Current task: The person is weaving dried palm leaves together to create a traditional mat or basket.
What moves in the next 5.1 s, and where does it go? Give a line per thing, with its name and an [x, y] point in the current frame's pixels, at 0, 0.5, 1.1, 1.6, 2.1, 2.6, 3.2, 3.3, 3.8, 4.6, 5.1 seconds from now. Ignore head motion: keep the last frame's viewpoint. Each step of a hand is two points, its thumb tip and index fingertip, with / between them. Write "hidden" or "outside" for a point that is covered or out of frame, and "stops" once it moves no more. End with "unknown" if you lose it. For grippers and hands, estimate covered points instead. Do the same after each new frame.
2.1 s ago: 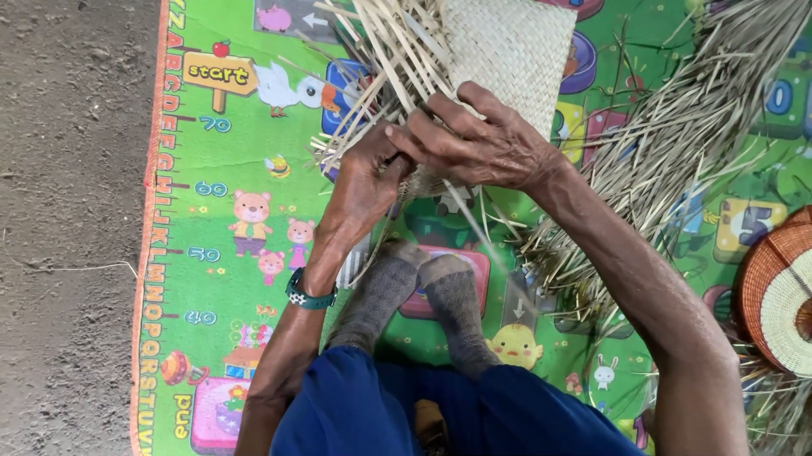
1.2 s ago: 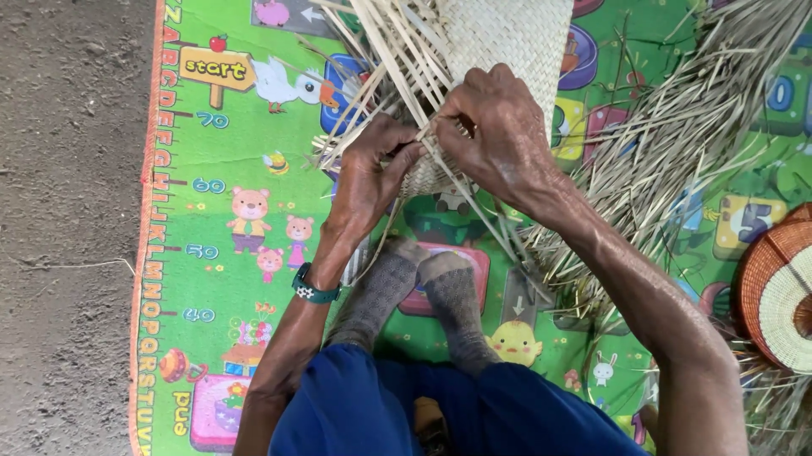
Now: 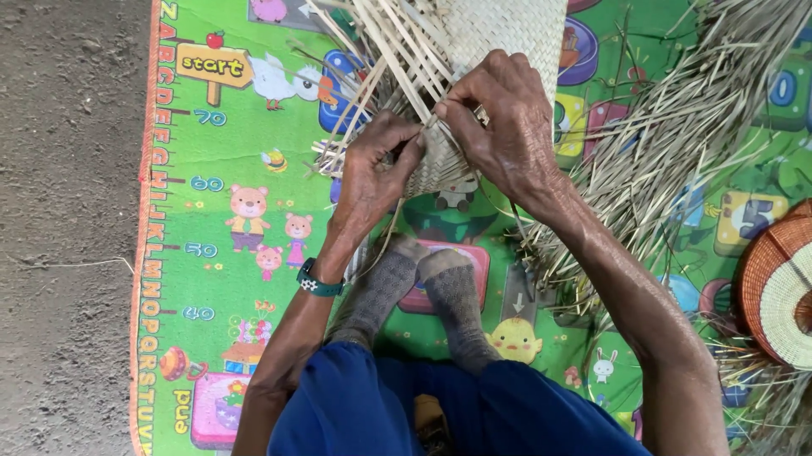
partly woven palm-leaf basket: [464, 73] [466, 73] [484, 82] [476, 74] [460, 78] [457, 82] [458, 85] [458, 85] [462, 84] [432, 103] [446, 88]
left hand: [422, 146]/[428, 137] [421, 142]/[427, 142] [438, 153]/[441, 161] [424, 144]/[431, 138] [407, 134]/[424, 134] [416, 134]/[421, 140] [420, 142]/[425, 144] [421, 143]/[424, 145] [420, 147]/[420, 153] [405, 146]/[404, 148] [408, 146]/[406, 148]
right hand: [443, 103]/[457, 116] [435, 116]/[421, 119] [430, 119]/[427, 123] [434, 133]/[424, 122] [435, 154]/[425, 144] [445, 140]/[440, 111] [435, 138]/[428, 130] [440, 142]/[428, 133] [424, 123]/[421, 121] [416, 129]/[424, 129] [426, 129]/[410, 112]

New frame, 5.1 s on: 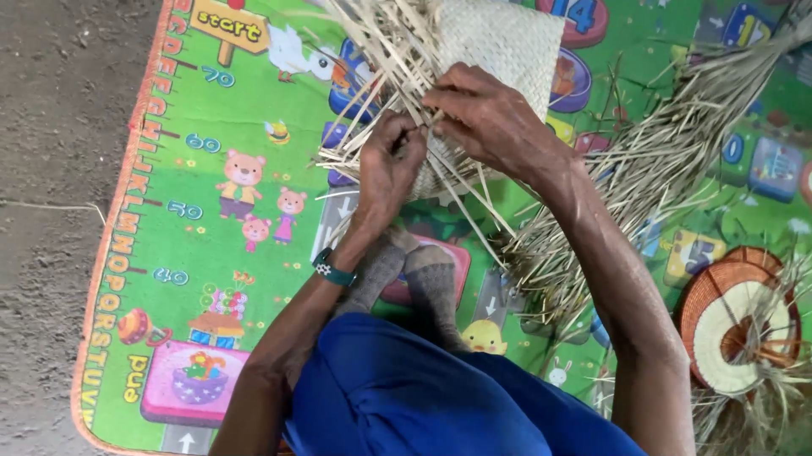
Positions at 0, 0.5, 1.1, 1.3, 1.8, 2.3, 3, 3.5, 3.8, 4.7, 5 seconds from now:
partly woven palm-leaf basket: [467, 86] [458, 91] [458, 91] [457, 94] [458, 97] [464, 99] [477, 101] [472, 104] stops
left hand: [422, 139]/[419, 141] [417, 134]/[417, 147] [412, 131]/[414, 158] [413, 130]/[414, 155] [419, 132]/[420, 153] [424, 131]/[420, 158] [434, 149]/[441, 149] [436, 152]/[436, 146] [431, 143]/[435, 141] [434, 142]/[438, 127] [433, 142]/[433, 140]
right hand: [443, 124]/[430, 106] [432, 119]/[424, 123] [444, 148]/[427, 146] [439, 157]/[425, 155] [441, 152]/[450, 141] [453, 143]/[463, 142] [460, 114]/[467, 131] [436, 116]/[445, 130] [455, 121]/[466, 132] [490, 81]/[436, 52] [448, 118]/[442, 122]

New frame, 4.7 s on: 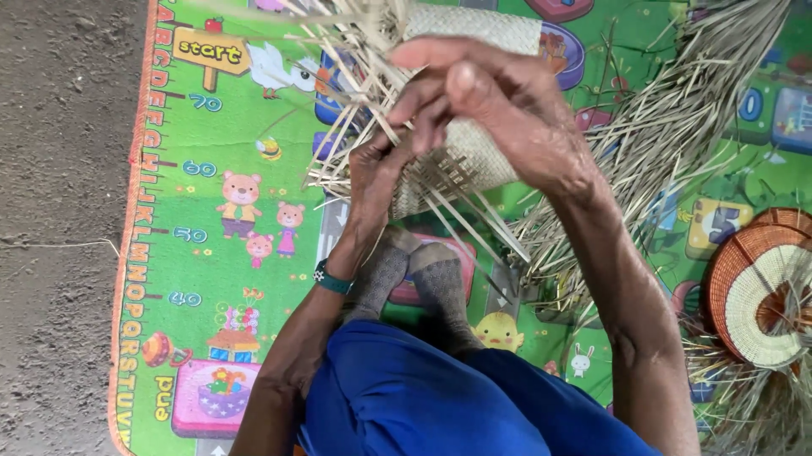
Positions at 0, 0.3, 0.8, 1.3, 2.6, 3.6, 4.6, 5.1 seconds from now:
left hand: [420, 142]/[424, 126] [419, 142]/[420, 139] [407, 149]/[395, 143] [408, 130]/[417, 141] [407, 146]/[410, 154] [419, 148]/[411, 143] [392, 170]/[393, 171] [391, 181]/[399, 169]
right hand: [453, 81]/[400, 55] [431, 116]/[427, 121] [418, 119]/[425, 118] [447, 158]/[430, 154] [405, 155]/[422, 152] [372, 243]/[362, 244] [419, 149]/[413, 141] [413, 163]/[405, 162]

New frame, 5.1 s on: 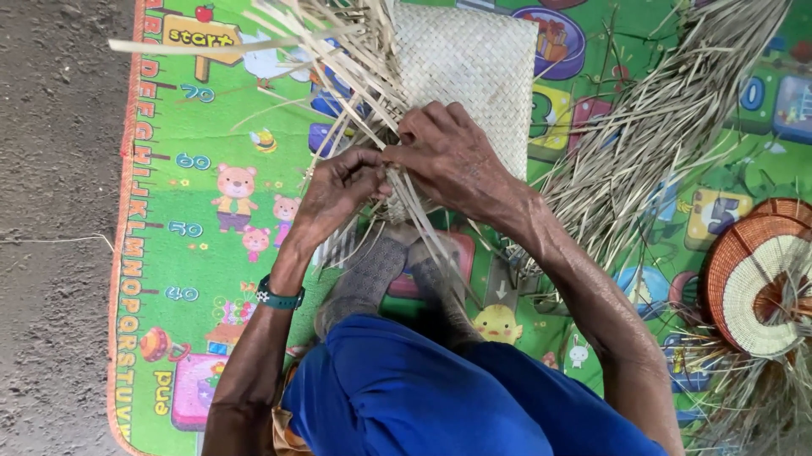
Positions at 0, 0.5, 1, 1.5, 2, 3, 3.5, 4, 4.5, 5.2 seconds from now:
partly woven palm-leaf basket: [440, 99] [443, 63] [447, 76] [445, 78] [447, 75] [445, 74] [439, 75] stops
left hand: [382, 177]/[390, 165] [409, 119]/[416, 100] [377, 140]/[386, 135] [375, 144]/[384, 158] [386, 146]/[390, 147] [390, 151]/[390, 142] [391, 144]/[394, 145] [394, 141]/[397, 141] [395, 149]/[402, 148] [402, 147]/[406, 146]
right hand: [404, 160]/[395, 158] [430, 110]/[423, 99] [420, 163]/[410, 149] [377, 145]/[372, 145] [383, 130]/[381, 125] [416, 120]/[408, 116] [465, 67]/[473, 71] [391, 128]/[389, 116] [398, 115]/[399, 119] [399, 106]/[405, 107]

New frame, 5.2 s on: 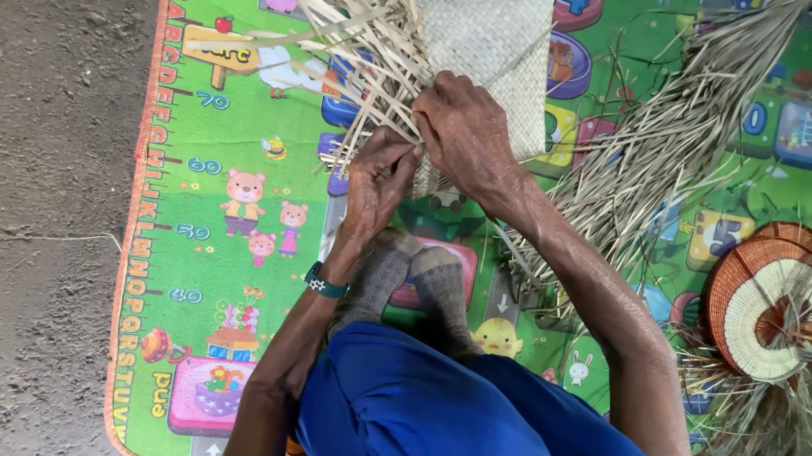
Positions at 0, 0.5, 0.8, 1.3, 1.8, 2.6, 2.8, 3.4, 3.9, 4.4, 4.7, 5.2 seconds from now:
partly woven palm-leaf basket: [459, 84] [461, 86] [462, 86] [452, 84] [454, 87] [453, 133] [447, 127] stops
left hand: [419, 155]/[423, 154] [424, 160]/[430, 140] [416, 150]/[421, 145] [411, 146]/[427, 145] [415, 141]/[416, 150] [397, 147]/[397, 153] [394, 147]/[403, 155] [402, 154]/[399, 166] [400, 154]/[405, 158] [405, 147]/[415, 147] [402, 149]/[406, 162] [410, 144]/[403, 166]
right hand: [419, 115]/[425, 116] [431, 136]/[433, 146] [426, 132]/[413, 130] [420, 137]/[421, 139] [472, 125]/[450, 119] [417, 160]/[415, 158] [413, 143]/[412, 142] [417, 140]/[414, 146] [417, 128]/[411, 111] [420, 138]/[411, 126] [418, 144]/[416, 140] [422, 195]/[412, 181]

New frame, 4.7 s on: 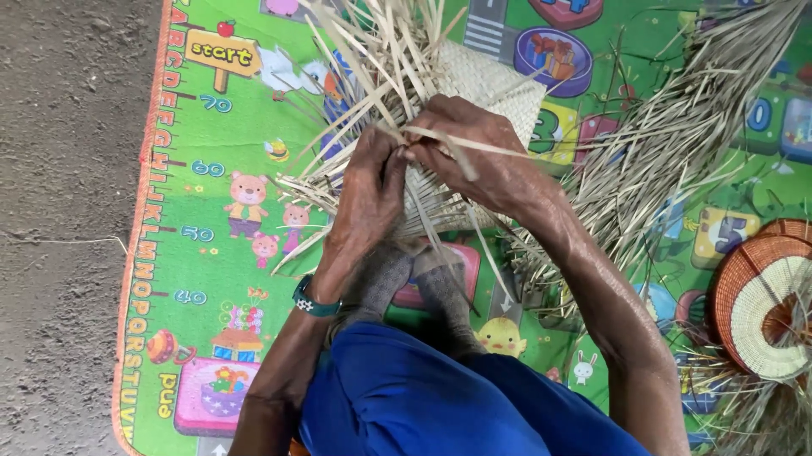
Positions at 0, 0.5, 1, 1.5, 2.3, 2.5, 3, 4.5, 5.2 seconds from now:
partly woven palm-leaf basket: [443, 129] [442, 128] [448, 136] [447, 136] [441, 138] [440, 137] [446, 138] [487, 84] [485, 79]
left hand: [402, 150]/[406, 162] [410, 144]/[404, 167] [429, 163]/[427, 166] [428, 161]/[430, 169] [417, 159]/[421, 165] [414, 153]/[418, 170] [423, 156]/[425, 173] [440, 120]/[427, 118] [427, 125]/[425, 128]
right hand: [419, 145]/[416, 141] [422, 197]/[413, 183] [442, 168]/[450, 166] [442, 162]/[436, 161] [462, 134]/[460, 132] [440, 158]/[429, 153] [438, 149]/[428, 143] [456, 188]/[448, 172] [444, 142]/[432, 123]

